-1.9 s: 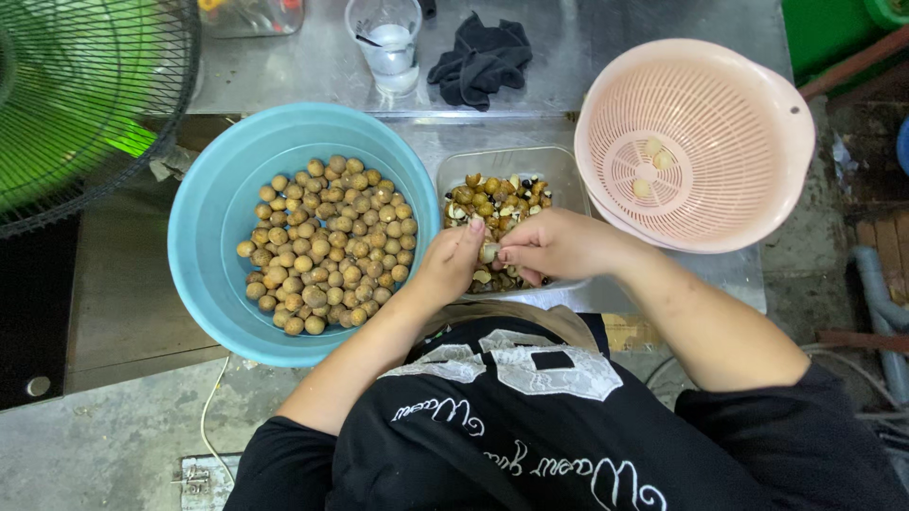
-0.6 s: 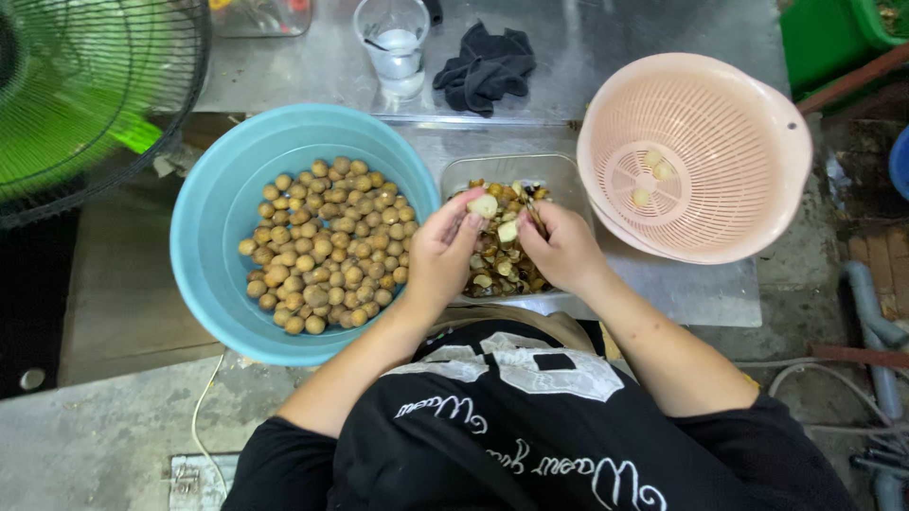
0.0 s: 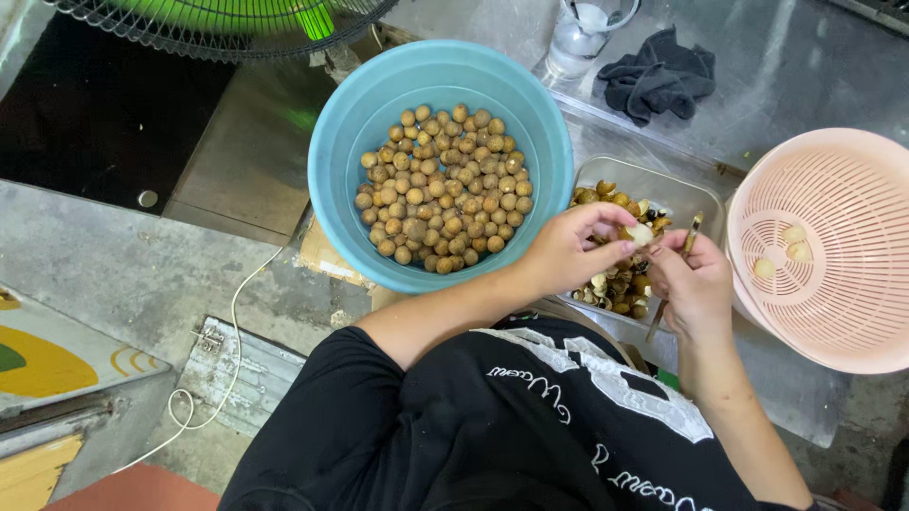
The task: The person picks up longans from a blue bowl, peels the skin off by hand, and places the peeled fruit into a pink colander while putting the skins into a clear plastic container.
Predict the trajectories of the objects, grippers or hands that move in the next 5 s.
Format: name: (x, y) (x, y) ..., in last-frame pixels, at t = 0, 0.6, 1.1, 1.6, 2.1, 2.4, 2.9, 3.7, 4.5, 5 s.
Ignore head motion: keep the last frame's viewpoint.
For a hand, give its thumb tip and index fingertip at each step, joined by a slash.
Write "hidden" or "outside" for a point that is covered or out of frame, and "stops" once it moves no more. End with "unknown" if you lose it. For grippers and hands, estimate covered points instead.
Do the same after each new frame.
thin metal pitting tool: (675, 275) (689, 303) (725, 304) (776, 304) (798, 292) (764, 301) (660, 226) (661, 219) (646, 236) (633, 242)
longan fruit: (639, 234) (695, 240) hidden hidden hidden hidden hidden hidden hidden hidden
longan fruit: hidden hidden (497, 159) (609, 197) (617, 208) (610, 210) (620, 215) (626, 205) (622, 227) (603, 238)
left hand: (634, 252)/(640, 229) (612, 242)/(620, 205) (500, 177)/(505, 157) (591, 198)/(610, 180) (606, 212)/(621, 195) (604, 211)/(614, 206) (601, 218)/(621, 197) (618, 216)/(632, 188) (612, 223)/(625, 213) (606, 211)/(574, 242)
right hand: (654, 246)/(656, 243) (718, 243)/(717, 238) (727, 276)/(708, 255) (649, 239)/(642, 192) (649, 238)/(634, 198) (639, 233)/(633, 201) (655, 239)/(656, 213) (657, 233)/(665, 220) (645, 246)/(664, 251) (636, 253)/(642, 250)

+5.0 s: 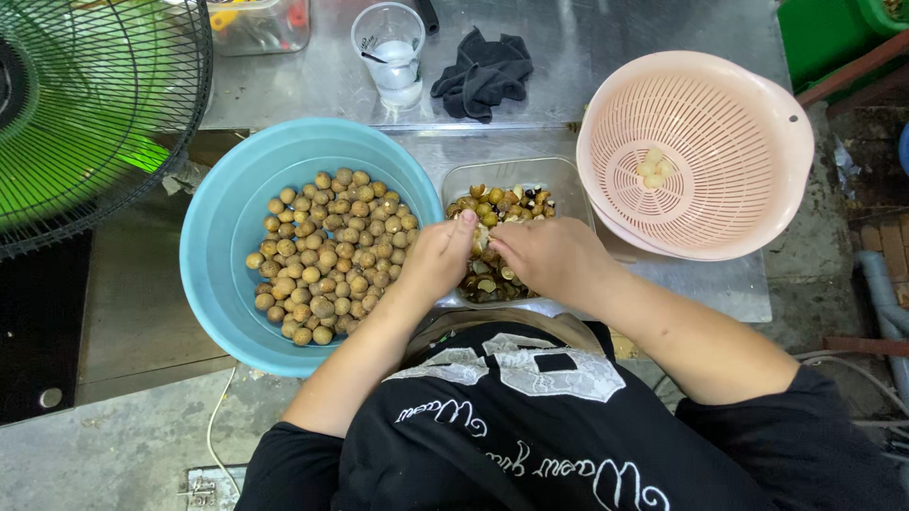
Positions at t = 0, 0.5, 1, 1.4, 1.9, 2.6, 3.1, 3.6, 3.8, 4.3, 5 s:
thin metal pitting tool: (493, 237) (491, 244) (526, 211) (490, 221) (590, 191) (716, 154) (631, 200) (588, 221) (562, 238) (518, 252) (628, 238)
longan fruit: (479, 238) (475, 235) (483, 219) (475, 224) (483, 206) (667, 155) hidden hidden hidden hidden hidden
longan fruit: hidden hidden hidden hidden hidden hidden hidden hidden hidden (344, 239) (467, 219)
left hand: (465, 216)/(460, 252) (460, 209)/(481, 241) (478, 233)/(482, 204) (480, 233)/(485, 207) (478, 220)/(477, 193) (357, 241)/(354, 209) (345, 238)/(307, 213) (298, 242)/(295, 247) (339, 266)/(332, 261) (346, 249)/(346, 228) (457, 220)/(478, 205)
right hand: (494, 246)/(500, 241) (491, 243)/(488, 258) (517, 228)/(511, 213) (492, 230)/(496, 218) (505, 240)/(508, 233) (681, 164)/(690, 142) (610, 205)/(611, 179) (586, 233)/(575, 206) (557, 250)/(549, 221) (547, 258)/(526, 246) (497, 240)/(468, 207)

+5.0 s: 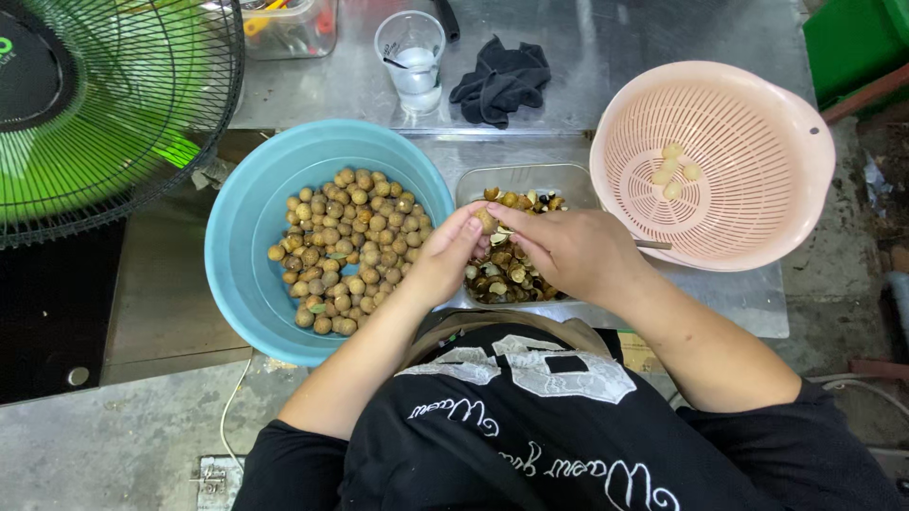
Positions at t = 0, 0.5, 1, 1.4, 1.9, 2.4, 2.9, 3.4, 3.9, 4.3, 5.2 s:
thin metal pitting tool: (643, 243) (581, 236) (532, 231) (516, 225) (507, 236) (505, 242) (627, 249) (495, 253) (529, 218) (541, 218) (564, 218)
longan fruit: (486, 221) (513, 256) (495, 216) (494, 219) (491, 233) (489, 239) (484, 252) (481, 248) (494, 218) (510, 219) (539, 221)
left hand: (475, 222)/(496, 209) (506, 252)/(518, 245) (498, 235)/(498, 195) (497, 233)/(493, 200) (487, 234)/(496, 231) (479, 236)/(495, 226) (472, 222)/(480, 267) (465, 218)/(488, 252) (489, 233)/(494, 208) (481, 247)/(485, 227) (523, 221)/(527, 199)
right hand: (515, 242)/(488, 209) (531, 198)/(516, 178) (538, 237)/(525, 224) (528, 234)/(514, 223) (518, 246)/(532, 250) (510, 248)/(526, 248) (510, 262)/(504, 248) (502, 256)/(502, 276) (516, 226)/(513, 210) (498, 230)/(497, 214) (538, 231)/(538, 209)

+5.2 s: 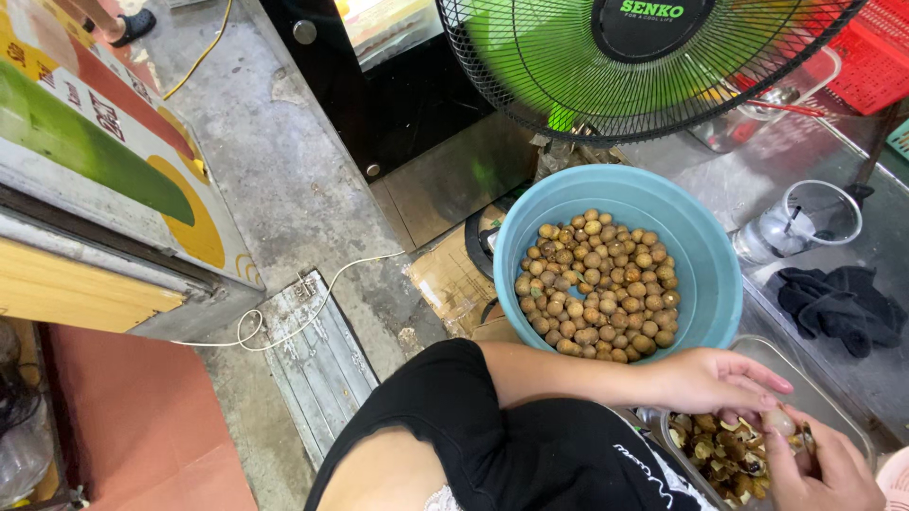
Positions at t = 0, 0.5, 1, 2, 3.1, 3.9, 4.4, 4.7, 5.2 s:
thin metal pitting tool: (810, 444) hidden hidden outside hidden (784, 426) outside (760, 418) outside
longan fruit: hidden hidden (583, 216) (740, 366) (720, 411) (750, 393) (706, 388) (728, 399) (718, 404)
left hand: (764, 406)/(783, 393) (637, 280)/(645, 274) (581, 222)/(589, 209) (724, 364)/(757, 352) (727, 396)/(720, 417) (749, 397)/(766, 389) (721, 365)/(693, 398) (727, 388)/(733, 397) (744, 380)/(697, 393)
right hand: (767, 427)/(788, 412) outside (853, 504)/(850, 471) (784, 427)/(796, 384) (786, 409)/(783, 386) (776, 430)/(783, 423) (766, 433)/(776, 442) (763, 433)/(776, 442) (746, 430)/(745, 429)

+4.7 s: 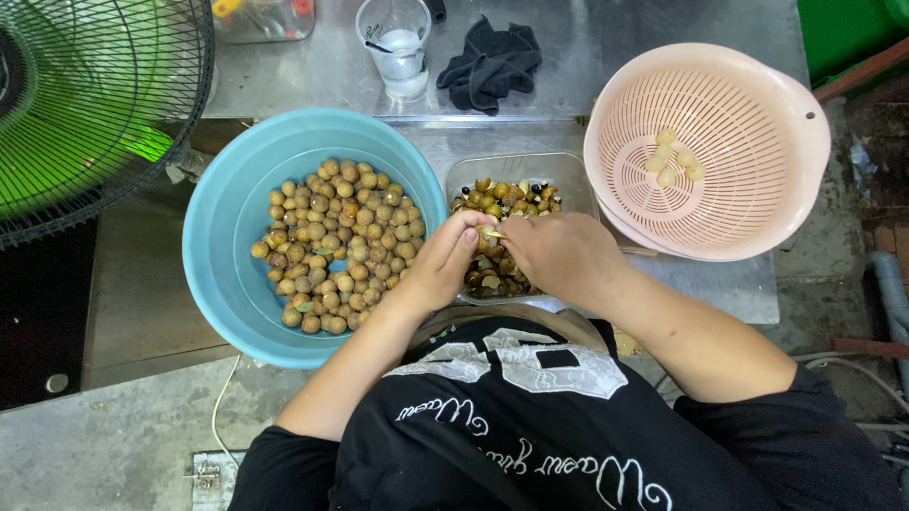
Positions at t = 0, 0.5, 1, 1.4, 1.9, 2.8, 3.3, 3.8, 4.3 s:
thin metal pitting tool: (497, 234) (631, 250) (528, 227) (493, 211) (457, 209) (453, 176) hidden hidden hidden
longan fruit: (486, 231) (486, 240) (491, 226) (465, 218) (428, 225) (426, 213) (491, 188) (503, 209) (516, 231)
left hand: (474, 227)/(490, 223) (476, 211)/(474, 243) (479, 219)/(486, 221) (470, 232)/(470, 211) (436, 244)/(433, 240) (411, 244)/(407, 223) (479, 208)/(480, 177) (493, 214)/(497, 185) (503, 218)/(516, 194)
right hand: (507, 243)/(519, 240) (504, 247)/(506, 244) (517, 239)/(517, 226) (484, 221)/(480, 205) (452, 220)/(443, 207) (429, 175)/(436, 169) (539, 237)/(541, 223) (505, 234)/(494, 210) (523, 241)/(517, 217)

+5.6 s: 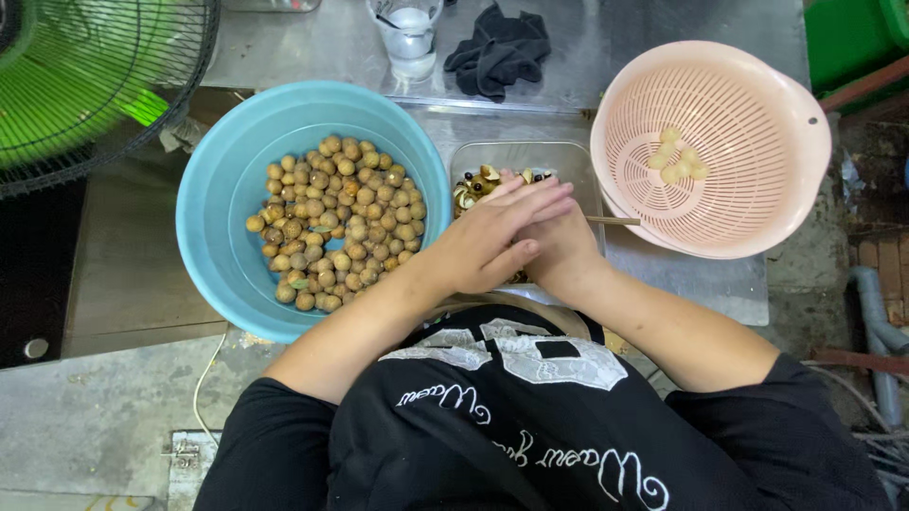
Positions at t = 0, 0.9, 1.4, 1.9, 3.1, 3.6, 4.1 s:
thin metal pitting tool: (608, 220) (612, 272) (592, 291) (551, 277) (649, 241) (576, 223) (518, 208)
longan fruit: hidden hidden hidden (382, 201) (482, 203) (507, 251) (489, 191)
left hand: (535, 247)/(560, 194) (260, 228)/(264, 218) (273, 238)/(277, 237) (378, 213)/(387, 195) (473, 202)/(489, 191) (498, 227)/(509, 229) (474, 199)/(486, 172)
right hand: (512, 229)/(500, 190) (622, 259)/(607, 255) (583, 270)/(556, 263) (536, 274)/(516, 259) (515, 231)/(488, 195) (553, 180)/(535, 163) (526, 219)/(514, 207)

